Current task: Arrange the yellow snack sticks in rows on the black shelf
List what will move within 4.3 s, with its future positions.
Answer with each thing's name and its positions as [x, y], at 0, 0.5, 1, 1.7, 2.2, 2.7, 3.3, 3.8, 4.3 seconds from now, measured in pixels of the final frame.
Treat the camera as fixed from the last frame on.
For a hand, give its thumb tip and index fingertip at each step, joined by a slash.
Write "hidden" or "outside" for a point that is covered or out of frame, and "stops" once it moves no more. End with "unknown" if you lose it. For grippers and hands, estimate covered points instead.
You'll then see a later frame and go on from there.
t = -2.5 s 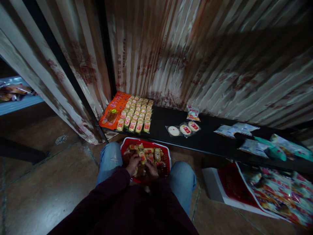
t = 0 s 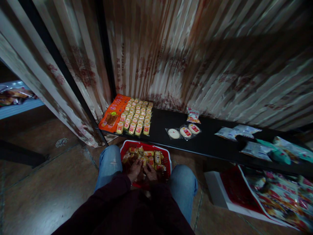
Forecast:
yellow wrapped snack stick: [145, 161] [145, 158] [146, 150] [148, 134] [148, 132] stops
left hand: [143, 162]/[141, 161] [142, 164]/[143, 159] [142, 156]/[144, 151] [144, 144]/[146, 136] [144, 141]/[146, 132] [143, 143]/[146, 133] stops
right hand: [143, 166]/[144, 164] [143, 165]/[145, 160] [146, 155]/[147, 153] [149, 139]/[149, 136] [149, 134]/[149, 132] stops

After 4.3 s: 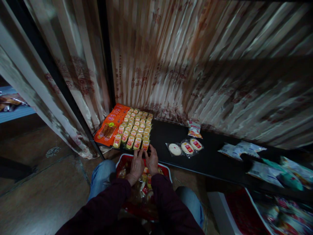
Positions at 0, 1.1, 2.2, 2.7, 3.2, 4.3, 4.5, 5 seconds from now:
yellow wrapped snack stick: [145, 146] [146, 146] [145, 144] [145, 145] [145, 141] stops
left hand: [140, 159]/[146, 149] [140, 162]/[144, 151] [141, 158]/[145, 148] [140, 160]/[145, 150] [140, 156]/[147, 149] [146, 149]/[147, 140] [146, 148]/[146, 140] [146, 146]/[146, 139]
right hand: [146, 150]/[148, 144] [146, 151]/[147, 145] [146, 149]/[148, 142] [145, 150]/[148, 143] [147, 151]/[147, 145] [153, 128]/[152, 125] [157, 126]/[156, 124] [158, 120]/[156, 120]

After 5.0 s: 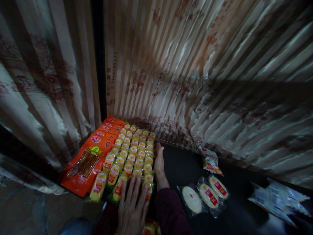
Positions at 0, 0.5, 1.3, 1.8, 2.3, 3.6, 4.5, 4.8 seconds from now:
left hand: [146, 199]/[147, 185] [146, 197]/[146, 183] [113, 208]/[110, 190] [98, 201]/[99, 182] [98, 198]/[93, 182] [114, 188]/[115, 172] stops
right hand: [163, 146]/[159, 143] [161, 138]/[155, 136] [134, 210]/[142, 193] [130, 200]/[136, 183] [118, 197]/[121, 180] [121, 194]/[122, 180] [126, 197]/[129, 181] [125, 195]/[128, 178]

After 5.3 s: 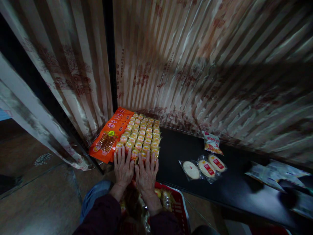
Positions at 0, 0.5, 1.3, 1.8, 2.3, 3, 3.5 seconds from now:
right hand: [137, 165]/[139, 153] [140, 170]/[141, 158] [142, 178]/[144, 167] [136, 169]/[136, 157] [135, 166]/[135, 155] [135, 167]/[135, 155] [138, 180]/[136, 167]

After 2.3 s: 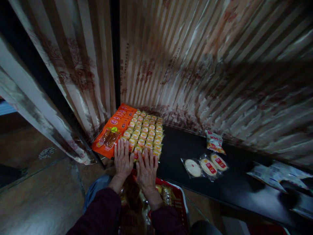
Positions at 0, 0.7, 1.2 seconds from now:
right hand: [138, 163]/[138, 152] [138, 163]/[138, 152] [141, 176]/[139, 163]

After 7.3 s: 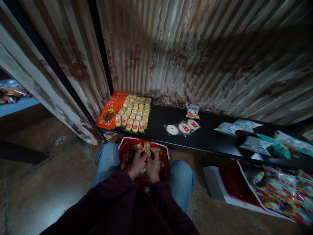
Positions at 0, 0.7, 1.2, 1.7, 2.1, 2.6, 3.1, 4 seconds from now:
yellow wrapped snack stick: [147, 148] [144, 150] [144, 151] [144, 151] [146, 151] [148, 148] [150, 150] [155, 134]
right hand: [148, 155]/[150, 149] [149, 157]/[148, 151] [148, 157]/[147, 152] [147, 155]/[147, 152] [148, 156]/[148, 151] [148, 155]/[149, 151] [149, 155]/[150, 152] [156, 137]/[156, 134]

